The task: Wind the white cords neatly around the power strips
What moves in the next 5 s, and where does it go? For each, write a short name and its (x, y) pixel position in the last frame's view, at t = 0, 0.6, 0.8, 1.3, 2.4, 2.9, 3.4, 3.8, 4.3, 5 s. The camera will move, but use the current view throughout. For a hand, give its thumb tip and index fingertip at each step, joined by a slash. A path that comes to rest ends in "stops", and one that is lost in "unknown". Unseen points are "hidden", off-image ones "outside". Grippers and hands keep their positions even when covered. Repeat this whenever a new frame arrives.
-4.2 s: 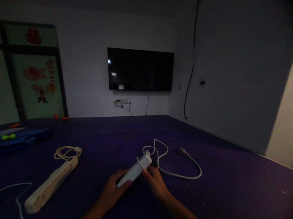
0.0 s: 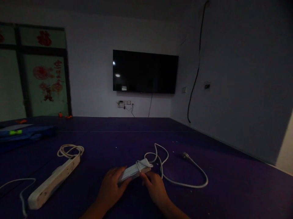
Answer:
left hand: (129, 178)/(128, 169) (127, 174)/(127, 163) (130, 181)/(129, 167) (130, 178)/(132, 170) (129, 179)/(129, 167) (129, 179)/(128, 169) (130, 176)/(124, 168) (128, 178)/(122, 166) (126, 177)/(123, 167) (132, 183)/(126, 165)
right hand: (140, 176)/(141, 183) (140, 175)/(138, 173) (140, 176)/(139, 177) (140, 177)/(139, 177) (139, 178)/(139, 173) (139, 177)/(141, 179) (141, 173)/(140, 180) (138, 181)/(135, 178) (137, 175)/(138, 186) (139, 173)/(139, 186)

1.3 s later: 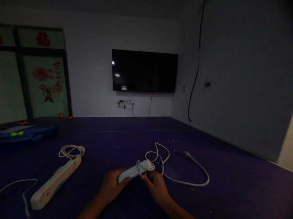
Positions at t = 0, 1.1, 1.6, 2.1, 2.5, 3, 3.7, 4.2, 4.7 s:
white power strip with blue sockets: (134, 172) (134, 172) (134, 171) (133, 169) (133, 168) (133, 169) (134, 170) (134, 169) (131, 166)
left hand: (131, 177)/(133, 169) (130, 178)/(130, 167) (131, 179)/(129, 168) (131, 175)/(125, 167) (129, 177)/(124, 165) (127, 176)/(125, 167) (133, 182)/(127, 165) (129, 180)/(128, 164) (125, 175)/(124, 164)
right hand: (141, 176)/(141, 176) (141, 178)/(140, 172) (140, 177)/(143, 178) (142, 172)/(141, 179) (139, 180)/(136, 177) (138, 174)/(139, 185) (141, 172)/(141, 185) (142, 169)/(142, 184) (140, 176)/(140, 182)

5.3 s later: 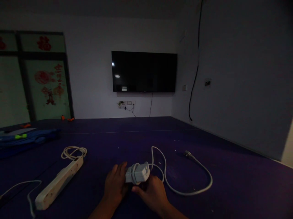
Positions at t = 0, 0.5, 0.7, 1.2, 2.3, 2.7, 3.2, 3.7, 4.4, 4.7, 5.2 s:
white power strip with blue sockets: (134, 174) (138, 172) (137, 170) (137, 171) (135, 168) (135, 171) (134, 170) (127, 164) (134, 171) (136, 178) (144, 200)
left hand: (124, 182)/(127, 165) (136, 182)/(135, 168) (133, 177)/(132, 165) (135, 179)/(129, 172) (131, 176)/(124, 166) (133, 182)/(126, 172) (129, 178)/(126, 165) (124, 171)/(118, 166) (131, 176)/(128, 170) (132, 183)/(136, 176) outside/(138, 191)
right hand: (133, 188)/(139, 186) (141, 172)/(142, 179) (141, 174)/(141, 176) (140, 176)/(144, 178) (144, 169)/(149, 185) (144, 169)/(149, 186) (142, 173)/(146, 186) (138, 181)/(144, 190) (139, 182)/(140, 184) (139, 190)/(143, 186) (141, 187)/(147, 184)

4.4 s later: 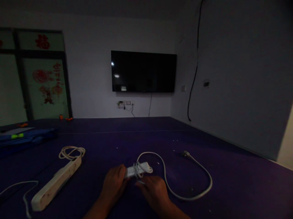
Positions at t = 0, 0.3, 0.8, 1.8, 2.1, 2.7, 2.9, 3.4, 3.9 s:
white power strip with blue sockets: (133, 171) (135, 179) (143, 201) (133, 174) (134, 177) (132, 173) (131, 172) (128, 169) (134, 171)
left hand: (129, 176)/(127, 170) (130, 183)/(134, 176) outside/(136, 191) (137, 187)/(128, 177) (138, 188)/(129, 177) (136, 182)/(130, 176) (134, 179)/(130, 175) (131, 174)/(122, 172) (133, 177)/(127, 166)
right hand: (138, 182)/(139, 184) (138, 190)/(142, 186) (140, 187)/(146, 184) (139, 182)/(132, 179) (139, 184)/(133, 181) unknown

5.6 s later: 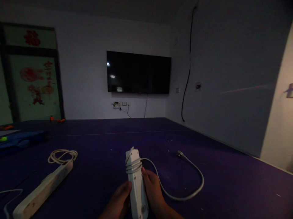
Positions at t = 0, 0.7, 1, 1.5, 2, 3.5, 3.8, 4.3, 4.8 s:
white power strip with blue sockets: (137, 182) (131, 185) (123, 185) (125, 181) (127, 171) (129, 173) stops
left hand: (132, 183)/(140, 181) (126, 178)/(138, 183) (123, 175)/(134, 187) (127, 180)/(126, 174) (126, 180)/(123, 168) (130, 183)/(127, 174) (130, 184)/(127, 174) (129, 186)/(125, 172) (127, 185)/(122, 164)
right hand: (143, 169)/(138, 178) (136, 172)/(135, 178) (140, 170)/(137, 171) (134, 175)/(138, 186) (133, 180)/(135, 189) (134, 176)/(135, 188) (133, 177)/(136, 188) (133, 179)/(130, 184) (134, 179)/(135, 186)

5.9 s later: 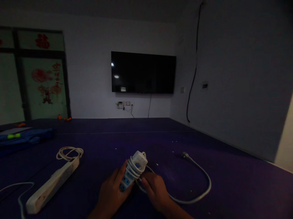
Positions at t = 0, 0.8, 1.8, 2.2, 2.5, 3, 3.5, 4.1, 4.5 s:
white power strip with blue sockets: (132, 172) (129, 170) (131, 171) (125, 165) (127, 167) (130, 169) (134, 173) stops
left hand: (130, 182)/(127, 162) (127, 179)/(124, 160) (128, 182)/(126, 161) (125, 173)/(118, 157) (125, 175)/(120, 157) (127, 178)/(122, 160) (133, 181)/(129, 163) (131, 181)/(130, 163) (131, 182)/(129, 166)
right hand: (141, 178)/(140, 185) (160, 170)/(158, 172) (149, 170)/(141, 161) (140, 181)/(131, 178) (142, 179)/(136, 178) (139, 179)/(138, 180) (137, 178)/(143, 188) stops

